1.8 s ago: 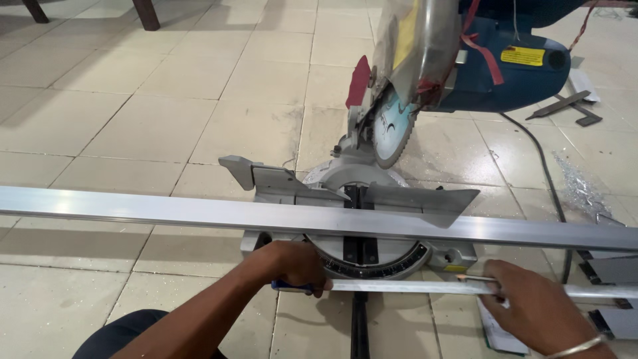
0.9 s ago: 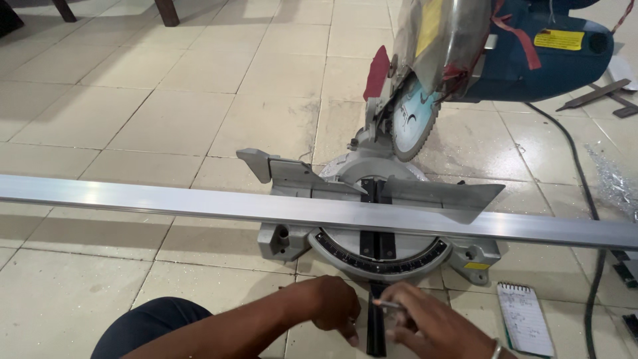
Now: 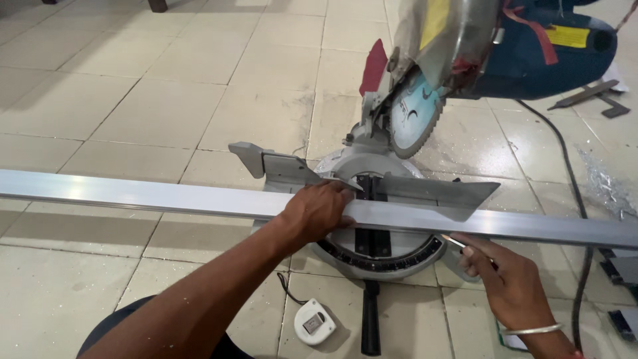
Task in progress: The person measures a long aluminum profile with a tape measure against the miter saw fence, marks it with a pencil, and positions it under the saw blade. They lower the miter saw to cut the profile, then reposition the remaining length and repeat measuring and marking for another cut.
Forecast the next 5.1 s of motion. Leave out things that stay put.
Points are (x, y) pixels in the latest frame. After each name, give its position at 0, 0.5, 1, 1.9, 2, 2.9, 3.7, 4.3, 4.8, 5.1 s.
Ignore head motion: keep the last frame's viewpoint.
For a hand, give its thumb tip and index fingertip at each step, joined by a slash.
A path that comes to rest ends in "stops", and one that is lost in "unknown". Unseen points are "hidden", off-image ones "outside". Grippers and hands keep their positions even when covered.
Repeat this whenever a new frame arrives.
pencil: (461, 244) (514, 234) (490, 219) (497, 211) (500, 211) (514, 209) (515, 210) (529, 210) stops
long aluminum profile: (319, 208) (324, 212) (310, 211) (358, 193) (365, 191) (392, 191) (389, 192) (398, 192) stops
left hand: (355, 221)/(343, 199) (184, 210)/(188, 201) (334, 227)/(352, 194) (331, 212)/(344, 186) (333, 209)/(349, 185) (340, 210)/(367, 191) stops
right hand: (473, 253)/(461, 239) (505, 235)/(510, 228) (477, 221)/(478, 216) (486, 212)/(484, 204) (489, 210)/(486, 203) (502, 209)/(501, 203) (503, 209)/(502, 204) (519, 208)/(519, 203) stops

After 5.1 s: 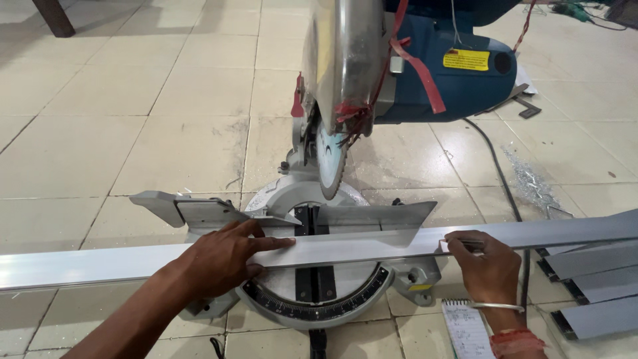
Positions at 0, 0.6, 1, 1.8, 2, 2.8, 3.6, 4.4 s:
pencil: (466, 242) (465, 236) (471, 243) (517, 220) (488, 227) (434, 325) (423, 272) (395, 270)
long aluminum profile: (319, 249) (317, 250) (322, 249) (307, 250) (287, 254) (279, 262) (306, 252) (295, 255)
left hand: (259, 269)/(294, 241) (260, 271)/(293, 241) (260, 270)/(294, 241) (262, 271)/(293, 242) (259, 272)/(285, 231) (231, 295)/(240, 243) (247, 275)/(258, 240) (247, 273)/(260, 240)
right hand: (453, 238)/(452, 236) (454, 235)/(455, 230) (459, 240)/(457, 237) (499, 220)/(494, 219) (483, 222)/(473, 217) (422, 324)/(411, 301) (406, 269)/(405, 260) (384, 284)/(388, 241)

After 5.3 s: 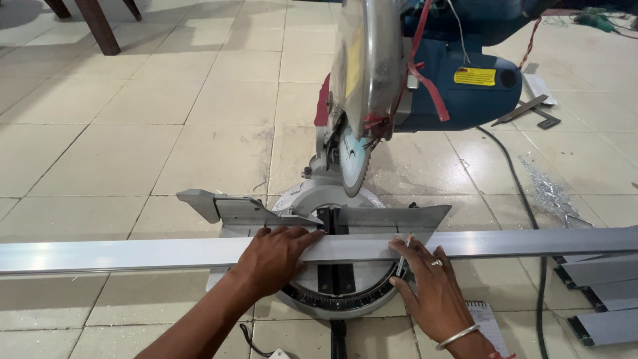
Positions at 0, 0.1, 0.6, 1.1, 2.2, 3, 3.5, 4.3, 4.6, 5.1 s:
pencil: (404, 256) (403, 256) (404, 256) (408, 255) (409, 256) (409, 261) (414, 336) stops
long aluminum profile: (319, 249) (321, 249) (320, 249) (315, 248) (296, 249) (295, 248) (306, 248) (287, 242) (295, 237) (290, 238)
left hand: (304, 265)/(318, 232) (304, 265)/(318, 230) (282, 254)/(295, 231) (239, 269)/(243, 240) (224, 266)/(225, 241) (305, 258)/(311, 224) (243, 267)/(244, 245) (263, 254)/(267, 226) (289, 247)/(296, 223) (281, 246)/(288, 227)
right hand: (394, 279)/(395, 240) (393, 280)/(395, 241) (393, 279)/(395, 239) (397, 278)/(399, 240) (399, 274)/(399, 241) (410, 262)/(402, 239) (415, 352)/(419, 339) (398, 257)/(398, 230) (422, 254)/(421, 227) (419, 255)/(416, 230)

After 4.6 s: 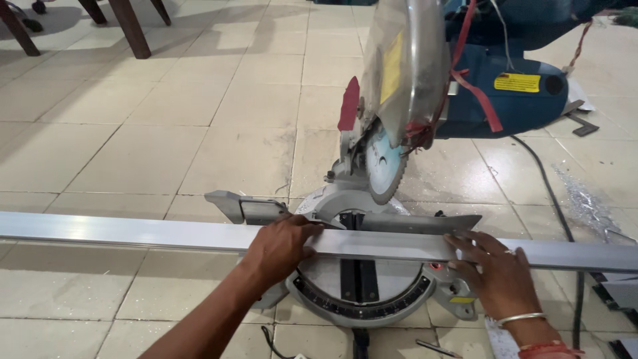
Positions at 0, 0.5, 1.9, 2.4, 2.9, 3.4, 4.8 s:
long aluminum profile: (319, 242) (314, 243) (312, 239) (327, 239) (332, 242) (329, 243) (285, 237)
blue miter saw head: (452, 84) (452, 84) (452, 84) (446, 74) (439, 163) (438, 199) (448, 187)
left hand: (314, 252)/(321, 229) (305, 251)/(312, 231) (307, 249)/(310, 232) (303, 248)/(307, 230) (302, 252)/(306, 232) (252, 248)/(269, 206) (244, 245)/(231, 217)
right hand: (452, 266)/(450, 237) (448, 267)/(445, 240) (444, 255)/(458, 232) outside (519, 162)/(555, 129) (495, 247)/(535, 200) (511, 252)/(590, 245)

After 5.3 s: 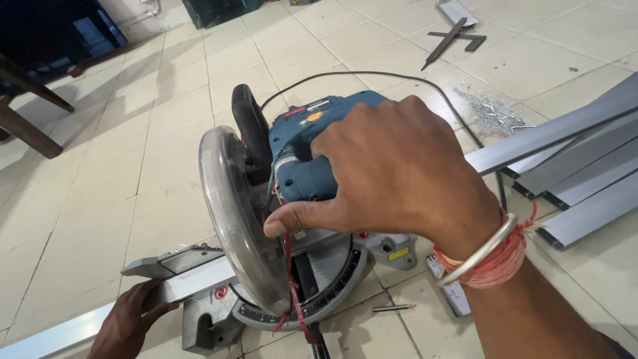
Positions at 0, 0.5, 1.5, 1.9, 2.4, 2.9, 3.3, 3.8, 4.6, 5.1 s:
long aluminum profile: (214, 273) (215, 272) (173, 289) (170, 291) (164, 293) (236, 265) (289, 240) (288, 242) (302, 236) (300, 237)
blue miter saw head: (284, 179) (284, 181) (285, 182) (285, 183) (283, 183) (284, 177) (276, 160) (278, 161) (284, 179) (286, 183)
left hand: (174, 300)/(157, 283) (175, 299)/(159, 277) (245, 273)/(241, 253) (244, 276)/(241, 253) (239, 271)/(239, 254) (238, 274)/(241, 258) stops
right hand: (276, 240)/(358, 184) (276, 243)/(354, 183) (274, 247)/(353, 182) (275, 247)/(348, 183) (281, 245)/(357, 180) (312, 217)/(370, 183) (282, 171)/(348, 142) (279, 162)/(346, 128) (300, 222)/(352, 175) (305, 234)/(363, 189)

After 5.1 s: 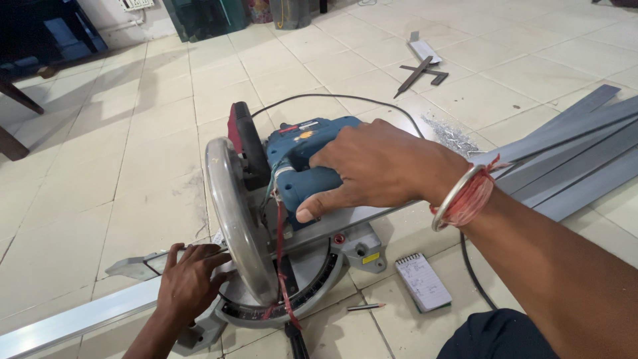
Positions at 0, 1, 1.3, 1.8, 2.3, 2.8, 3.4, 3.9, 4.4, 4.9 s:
long aluminum profile: (284, 239) (233, 261) (234, 262) (223, 267) (78, 326) (71, 331) outside outside outside outside
cut aluminum profile piece: hidden hidden hidden hidden (353, 223) (353, 223) (353, 223) (374, 208) stops
blue miter saw head: (277, 189) (291, 204) (298, 219) (282, 173) (271, 118) (260, 97) (268, 107) stops
left hand: (225, 276)/(230, 253) (225, 278)/(234, 252) (225, 279)/(232, 255) (221, 281)/(231, 258) (222, 275)/(232, 257) (217, 276)/(222, 262) (145, 325)/(153, 307) (122, 333)/(129, 314) outside/(110, 339) (107, 349)/(111, 326)
right hand: (302, 222)/(344, 193) (308, 261)/(343, 218) (309, 294)/(319, 226) (296, 193)/(330, 132) (270, 75)/(315, 57) (262, 49)/(303, 44) (385, 132)/(386, 99) (379, 227)/(364, 197) (380, 225)/(366, 202) (379, 225)/(364, 203)

